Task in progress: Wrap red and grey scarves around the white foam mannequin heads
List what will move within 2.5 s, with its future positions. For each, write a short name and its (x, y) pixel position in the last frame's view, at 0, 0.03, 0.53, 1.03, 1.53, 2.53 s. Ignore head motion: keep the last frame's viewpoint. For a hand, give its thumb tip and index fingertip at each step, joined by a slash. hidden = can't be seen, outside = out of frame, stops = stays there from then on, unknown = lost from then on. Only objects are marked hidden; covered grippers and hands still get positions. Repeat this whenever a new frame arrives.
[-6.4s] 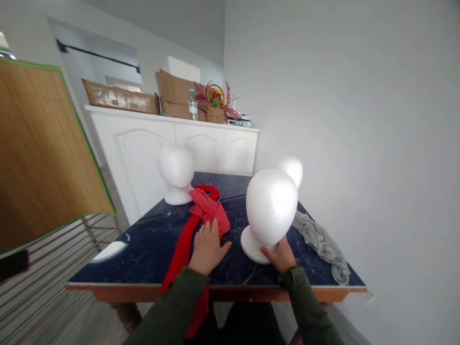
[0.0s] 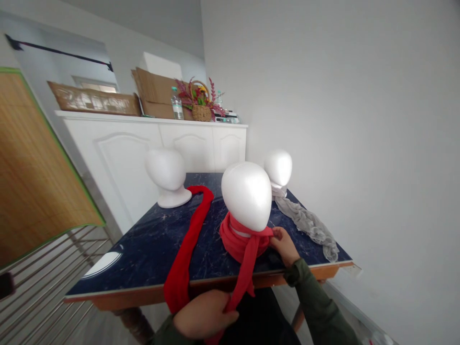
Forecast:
white foam mannequin head: (247, 199) (247, 199) (245, 200) (247, 202) (294, 188) (294, 188)
coral red scarf: (244, 245) (244, 246) (242, 245) (242, 241) (287, 221) (288, 222)
left hand: (233, 316)/(229, 325) (233, 311)/(229, 315) (242, 237)/(230, 218) unknown
right hand: (269, 239)/(271, 232) (269, 237)/(270, 229) (256, 239)/(259, 220) (253, 244)/(260, 218) (297, 219)/(299, 204) (278, 269)/(282, 254)

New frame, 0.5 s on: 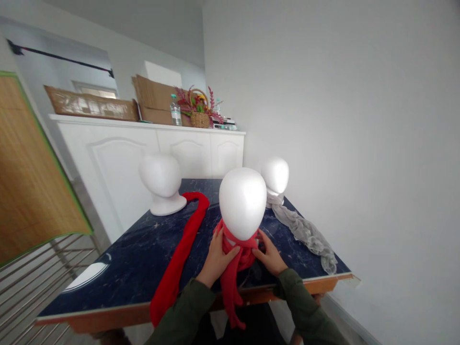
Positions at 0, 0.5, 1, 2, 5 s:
white foam mannequin head: (242, 208) (244, 210) (292, 195) stops
white foam mannequin head: (162, 181) (162, 181) (162, 181) (162, 181) (220, 230)
coral red scarf: (239, 255) (238, 251) (286, 228) (287, 232) (271, 241)
right hand: (253, 250)/(256, 229) (250, 255)/(257, 227) (296, 227)/(298, 212) (277, 283)/(281, 265) unknown

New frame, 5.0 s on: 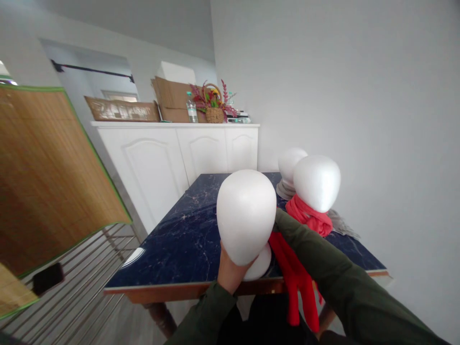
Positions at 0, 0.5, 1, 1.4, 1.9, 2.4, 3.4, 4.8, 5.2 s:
white foam mannequin head: (247, 221) (244, 221) (244, 221) (244, 221) (244, 221) (244, 221) (244, 221) (300, 218) (375, 221)
long bright red scarf: hidden hidden (282, 252) (289, 264) (255, 285) (248, 274) (236, 280) (286, 291) (363, 273)

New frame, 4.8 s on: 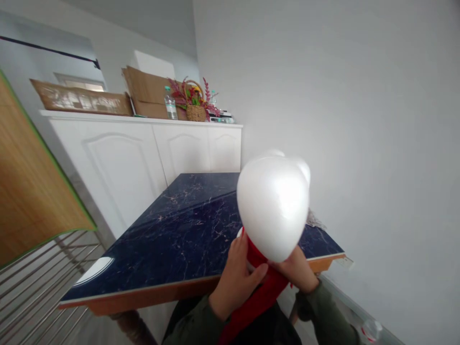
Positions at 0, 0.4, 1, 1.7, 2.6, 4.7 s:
white foam mannequin head: (272, 211) (333, 211) (332, 213) (332, 216) (332, 216) (333, 212)
long bright red scarf: (259, 278) (325, 256) (321, 249) stops
right hand: (271, 259)/(274, 232) (325, 241)/(324, 226) (338, 255)/(346, 243) (232, 251)/(227, 241) (231, 251)/(227, 241) (346, 229)/(349, 224)

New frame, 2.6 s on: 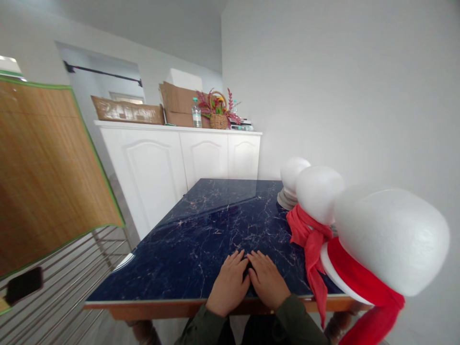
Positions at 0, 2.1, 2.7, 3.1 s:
white foam mannequin head: (386, 242) (383, 238) (347, 238) (231, 190)
long bright red scarf: (367, 285) (367, 287) (337, 333) (242, 253)
right hand: (252, 270)/(247, 256) (401, 263)/(403, 254) (358, 300)/(341, 276) (238, 222)/(238, 206)

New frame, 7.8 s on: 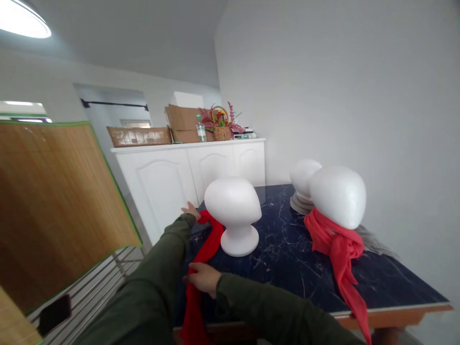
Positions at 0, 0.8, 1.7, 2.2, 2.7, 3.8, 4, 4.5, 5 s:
white foam mannequin head: (336, 201) (336, 201) (336, 201) (336, 201) (336, 201) (340, 198) (339, 199) (340, 203) (302, 231)
white foam mannequin head: (234, 212) (232, 211) (231, 211) (200, 206) hidden (194, 201) stops
coral red scarf: (336, 241) (336, 241) (336, 241) (336, 241) (336, 241) (333, 240) (333, 238) (322, 243) (292, 269)
long bright red scarf: (203, 255) (203, 257) (202, 265) stops
right hand: (183, 281)/(188, 262) (247, 243)/(254, 252) (236, 240)/(245, 226) (214, 266)/(218, 234) (217, 264)/(223, 232) (336, 228)/(357, 214) (335, 229)/(348, 217) (343, 238)/(336, 240) (308, 288)/(299, 271)

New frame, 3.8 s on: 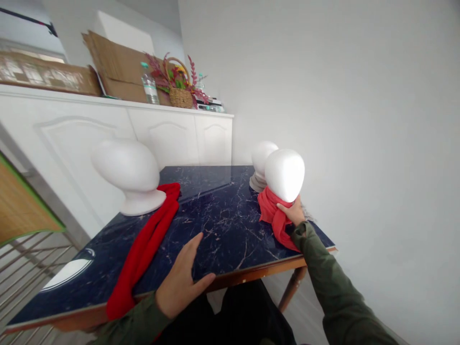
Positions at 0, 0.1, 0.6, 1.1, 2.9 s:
white foam mannequin head: (284, 178) (284, 178) (281, 181) (238, 202) (238, 202)
coral red scarf: (275, 213) (276, 211) (266, 215) (236, 237) (213, 203)
left hand: (210, 270)/(201, 235) (233, 258)/(227, 229) (272, 222)/(261, 208) (249, 241)/(245, 234) (193, 207)/(188, 206)
right hand: (278, 203)/(296, 192) (278, 204)/(289, 194) (281, 210)/(276, 212) (244, 250)/(239, 238) (264, 159)/(262, 162)

